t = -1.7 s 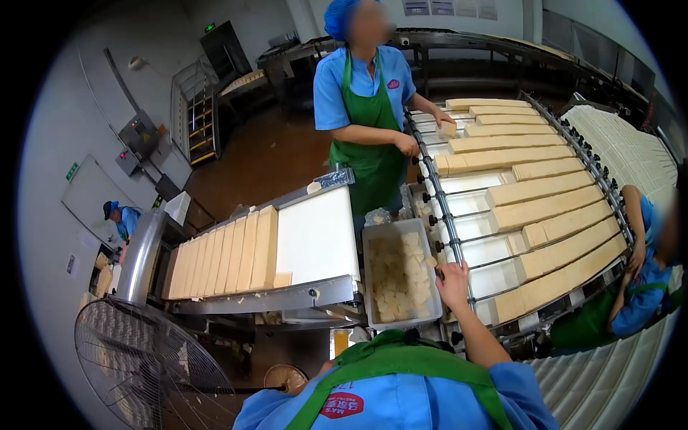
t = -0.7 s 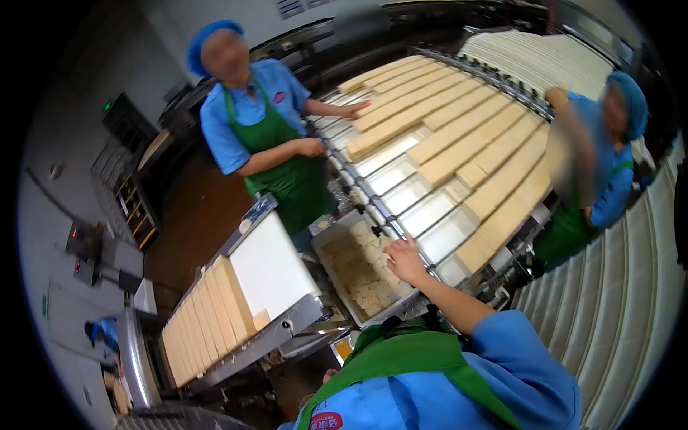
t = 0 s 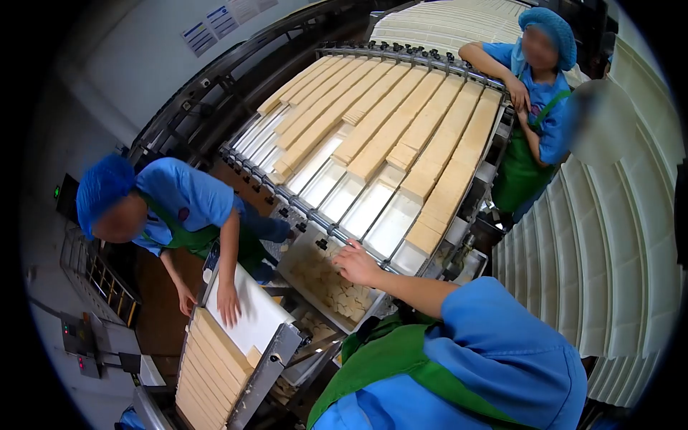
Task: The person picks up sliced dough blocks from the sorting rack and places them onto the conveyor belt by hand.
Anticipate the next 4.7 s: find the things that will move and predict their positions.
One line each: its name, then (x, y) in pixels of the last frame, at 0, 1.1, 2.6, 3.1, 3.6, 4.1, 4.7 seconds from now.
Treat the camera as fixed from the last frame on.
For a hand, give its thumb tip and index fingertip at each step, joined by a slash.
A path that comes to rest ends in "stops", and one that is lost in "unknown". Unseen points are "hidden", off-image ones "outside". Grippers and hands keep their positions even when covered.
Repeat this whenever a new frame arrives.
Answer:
long sliced dough block: (216, 354) (221, 349) (245, 308) (310, 241) (354, 207) (373, 188) (359, 182)
small square dough slice: hidden hidden hidden hidden hidden (350, 227) (299, 272)
left hand: (338, 363)/(342, 367) (246, 376)/(237, 388) (246, 338)/(225, 325) (286, 278)/(269, 262) (326, 242)/(310, 226) (351, 233)/(340, 211) (293, 288)/(283, 281)
right hand: (341, 268)/(337, 264) (265, 333)/(262, 329) (262, 304)/(249, 275) (340, 227)/(346, 194) (375, 174)/(393, 166) (392, 164)/(407, 145) (325, 242)/(322, 214)

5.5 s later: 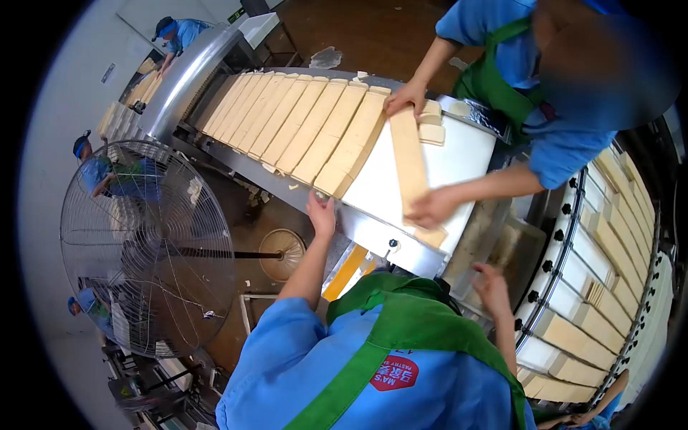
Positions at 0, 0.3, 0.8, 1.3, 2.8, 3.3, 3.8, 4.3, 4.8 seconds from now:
long sliced dough block: (353, 145) (358, 137) (360, 138) (401, 153) (587, 244) (598, 259) (605, 268) stops
long sliced dough block: hidden hidden hidden (357, 132) (357, 132) (357, 132) (357, 132) (357, 132) (372, 140)
small square dough slice: hidden hidden hidden hidden hidden (587, 243) (542, 226) hidden hidden
left hand: (332, 200)/(314, 191) (352, 188)/(330, 175) (354, 190)/(326, 173) (364, 203)/(354, 169) (576, 222)/(590, 210) (584, 245)/(596, 231) (535, 221)/(542, 200) (353, 212)/(335, 197) (360, 198)/(334, 183)
right hand: (473, 281)/(477, 267) (407, 239)/(406, 220) (377, 105)/(379, 86) (426, 128)/(441, 117) (610, 254)/(607, 269) (616, 273)/(618, 282) (563, 254)/(581, 246) (517, 223)/(526, 208) (399, 121)/(404, 100)

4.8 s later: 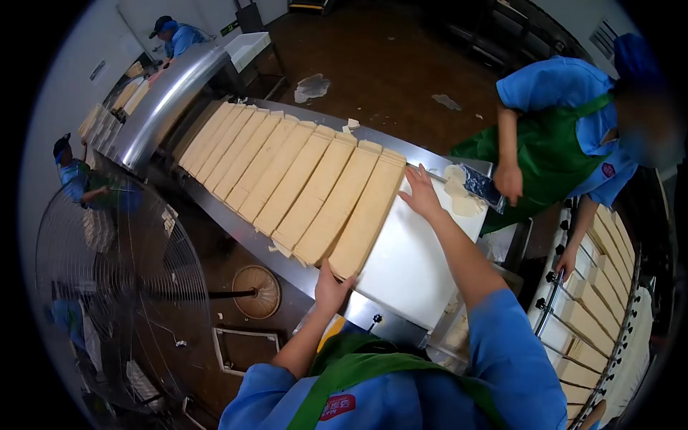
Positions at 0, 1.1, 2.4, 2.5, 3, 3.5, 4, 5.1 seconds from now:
long sliced dough block: (368, 213) (466, 315) (528, 424) stops
small square dough slice: hidden hidden (503, 387) (496, 361) hidden hidden hidden hidden
left hand: (353, 277)/(325, 258) (411, 318)/(424, 281) (500, 392)/(516, 370) (491, 365)/(506, 344) (425, 359)/(436, 350) (426, 352)/(433, 344) (427, 353)/(440, 347) (418, 344)/(433, 339)
right hand: (398, 194)/(406, 170) (480, 341)/(514, 320) (501, 406)/(522, 403) (498, 407)/(518, 404) (486, 400)/(489, 399) (486, 399)/(488, 399) (483, 399)/(485, 400) (478, 400)/(481, 400)

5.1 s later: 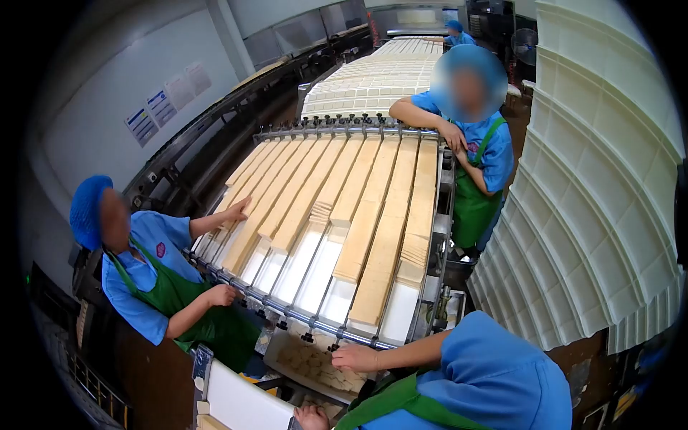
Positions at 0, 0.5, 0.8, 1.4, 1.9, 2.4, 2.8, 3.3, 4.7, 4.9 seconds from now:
long sliced dough block: hidden hidden hidden hidden outside outside outside outside (284, 273) (292, 260)
left hand: (319, 411)/(312, 400) (320, 411)/(314, 401) (320, 409)/(314, 399) (320, 412)/(314, 402) (318, 412)/(316, 410) outside outside outside (260, 310)/(245, 294) (270, 298)/(256, 282)
right hand: (340, 368)/(339, 366) (340, 366)/(340, 365) (342, 365)/(339, 364) (342, 366)/(340, 366) (342, 367)/(339, 368) (273, 395)/(264, 394) (216, 417)/(202, 410) (207, 418)/(199, 411) (297, 233)/(314, 227) (309, 220)/(321, 209)

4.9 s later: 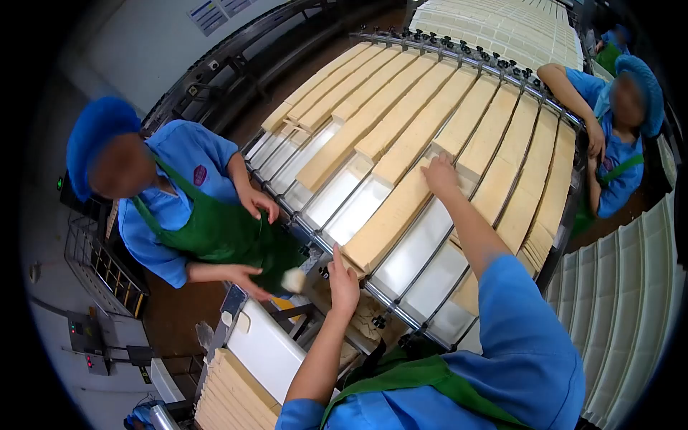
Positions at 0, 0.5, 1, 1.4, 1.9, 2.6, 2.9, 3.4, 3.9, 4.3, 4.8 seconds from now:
long sliced dough block: (387, 220) (408, 198) stops
long sliced dough block: hidden hidden (238, 405) (235, 405) (237, 404) (285, 363) (368, 307) (436, 218) (455, 192) stops
small square dough slice: (353, 264) (336, 282) hidden hidden hidden hidden hidden hidden hidden hidden hidden
small square dough slice: hidden hidden hidden hidden hidden hidden hidden (416, 248) (406, 247) (341, 330) hidden
left hand: (347, 269)/(334, 244) (333, 290)/(314, 273) (311, 410)/(312, 406) (276, 416)/(268, 426) (279, 415)/(267, 421) (296, 381)/(268, 365) (343, 333)/(330, 314) (408, 251)/(403, 222) (402, 253)/(391, 229) (331, 340)/(311, 329) (348, 381)/(349, 374)
right hand: (417, 167)/(435, 158) (404, 185)/(415, 160) (354, 312)/(352, 310) (292, 411)/(276, 406) (250, 396)/(238, 388) (296, 350)/(302, 325) (387, 268)/(400, 251) (437, 186)/(456, 181) (455, 179)/(475, 159) (379, 310)/(387, 270) (392, 327)/(400, 329)

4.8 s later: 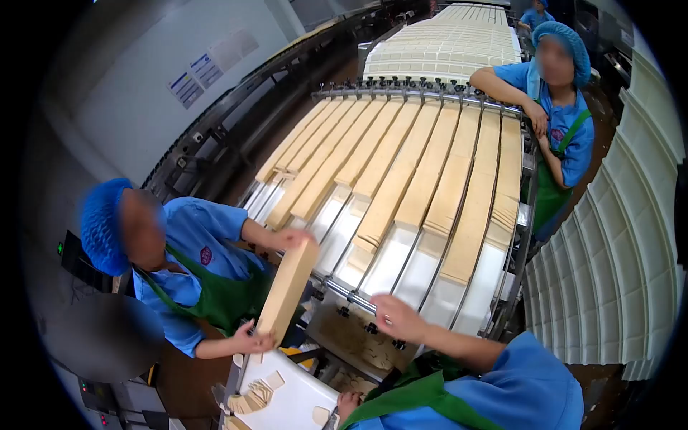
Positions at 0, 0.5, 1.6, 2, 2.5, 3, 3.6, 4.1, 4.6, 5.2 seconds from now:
long sliced dough block: hidden hidden outside outside outside outside (266, 407) (278, 398) (415, 366) (487, 289)
left hand: (361, 400)/(361, 393) (360, 399)/(357, 396) (359, 400)/(358, 396) outside outside outside outside outside/(272, 425) (379, 409)/(358, 392) (467, 349)/(447, 329)
right hand: (377, 319)/(384, 319) (378, 353)/(379, 348) (383, 331)/(377, 314) (334, 370)/(322, 365) (253, 414)/(239, 409) (239, 416)/(230, 412) (266, 378)/(254, 363) (298, 382)/(273, 360) (464, 331)/(458, 286) (490, 227)/(502, 216)

